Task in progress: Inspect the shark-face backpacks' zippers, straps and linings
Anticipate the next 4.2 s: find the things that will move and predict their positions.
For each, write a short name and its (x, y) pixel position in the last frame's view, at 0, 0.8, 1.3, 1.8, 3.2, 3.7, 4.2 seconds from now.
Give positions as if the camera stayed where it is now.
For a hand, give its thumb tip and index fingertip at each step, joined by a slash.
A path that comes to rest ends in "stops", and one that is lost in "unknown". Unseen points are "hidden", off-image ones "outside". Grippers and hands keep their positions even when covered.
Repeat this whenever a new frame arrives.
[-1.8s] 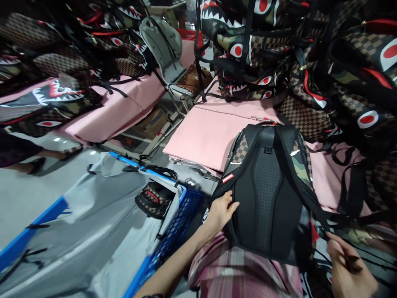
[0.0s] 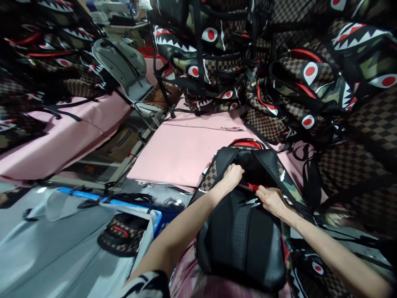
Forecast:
shark-face checkered backpack: (242, 219) (245, 211) (246, 214) (245, 213) (243, 211) (243, 214) (245, 217)
small black thread snips: (252, 201) (258, 196) (269, 172) hidden hidden hidden hidden
left hand: (244, 171)/(239, 173) (251, 175)/(251, 177) (243, 173)/(246, 171) (244, 173)/(246, 167) (239, 193)/(241, 194) (236, 183)/(241, 176) (237, 179)/(240, 183)
right hand: (265, 195)/(259, 199) (264, 186)/(261, 190) (265, 176)/(264, 167) (255, 170)/(256, 173) (249, 187)/(248, 185) (252, 173)/(251, 173) (251, 183)/(252, 183)

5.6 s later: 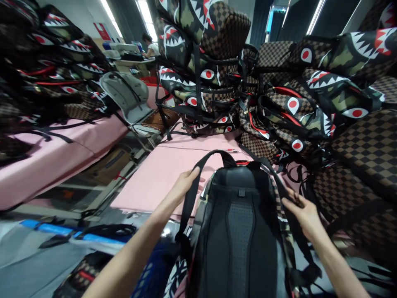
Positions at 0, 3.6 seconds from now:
small black thread snips: (294, 199) (235, 209)
right hand: (281, 200)/(282, 189) (224, 214)/(231, 211)

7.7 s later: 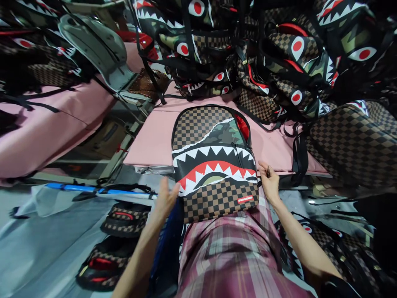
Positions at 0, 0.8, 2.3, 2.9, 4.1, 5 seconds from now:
shark-face checkered backpack: (215, 163) (217, 172) (236, 171) (232, 172) (227, 171) (229, 175)
small black thread snips: (267, 171) (245, 168) (283, 151) stops
right hand: (260, 170)/(257, 164) (246, 169)/(237, 167) (261, 159)/(258, 152) (261, 165)/(257, 158) unknown

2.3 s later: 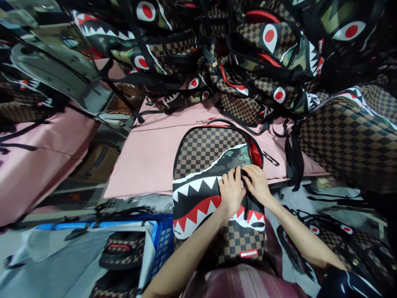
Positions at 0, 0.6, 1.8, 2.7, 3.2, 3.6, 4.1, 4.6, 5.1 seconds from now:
shark-face checkered backpack: (218, 193) (215, 194) (206, 197) (210, 200) stops
small black thread snips: (270, 158) (270, 158) (270, 158) (270, 158) (267, 158) (272, 167) (235, 177) (257, 172) (246, 169)
left hand: (242, 186)/(238, 166) (237, 188)/(233, 179) (228, 199)/(225, 189) (230, 192)/(226, 183) (227, 187)/(224, 177) (226, 189)/(224, 181) (228, 190)/(225, 187) (233, 173)/(231, 166) (228, 166)/(227, 165)

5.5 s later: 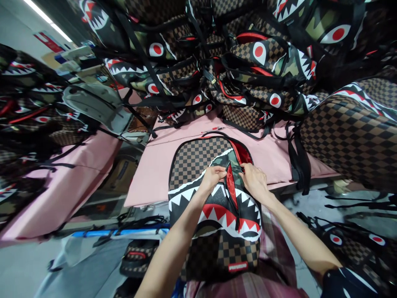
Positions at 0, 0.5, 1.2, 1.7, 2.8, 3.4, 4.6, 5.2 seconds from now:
shark-face checkered backpack: (215, 205) (215, 205) (214, 205) (214, 205) (211, 205) (212, 203) (212, 198) (211, 198)
small black thread snips: (241, 169) (235, 170) (233, 170) (232, 192) (247, 225) (250, 215) (239, 155) (275, 188)
left hand: (229, 173)/(228, 172) (230, 173)/(228, 172) (229, 173)/(227, 172) (229, 173)/(228, 172) (238, 249)/(242, 243) (259, 268)/(259, 247) (254, 264)/(257, 246) (252, 264)/(256, 246)
right hand: (240, 173)/(241, 165) (238, 172)/(234, 170) (235, 171)/(232, 170) (235, 190)/(232, 185) (249, 226)/(240, 218) (251, 215)/(244, 212) (238, 159)/(237, 159) (265, 186)/(261, 181)

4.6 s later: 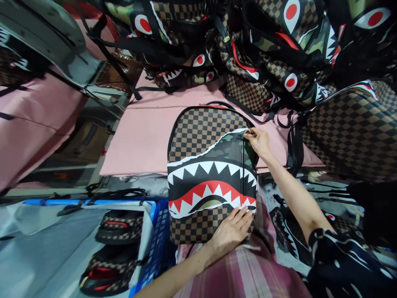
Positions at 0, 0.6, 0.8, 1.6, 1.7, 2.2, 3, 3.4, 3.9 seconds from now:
shark-face checkered backpack: (212, 174) (212, 174) (212, 178) (207, 185) (207, 186) (196, 197) (225, 215) (209, 202) (205, 194)
small black thread snips: (251, 133) (281, 170) (284, 172) (259, 155) (258, 156) (214, 150) (214, 143) (242, 150) (244, 184)
left hand: (249, 233)/(252, 219) (249, 233)/(253, 219) (222, 225)/(231, 221) (175, 141)/(174, 139) (173, 142)/(172, 140) (165, 143)/(165, 142) unknown
right hand: (247, 138)/(244, 138) (270, 168)/(265, 163) (273, 169)/(270, 166) (249, 162)/(256, 167) (247, 163)/(256, 167) (205, 164)/(217, 170) (198, 143)/(223, 153) (231, 149)/(226, 150) (243, 187)/(242, 182)

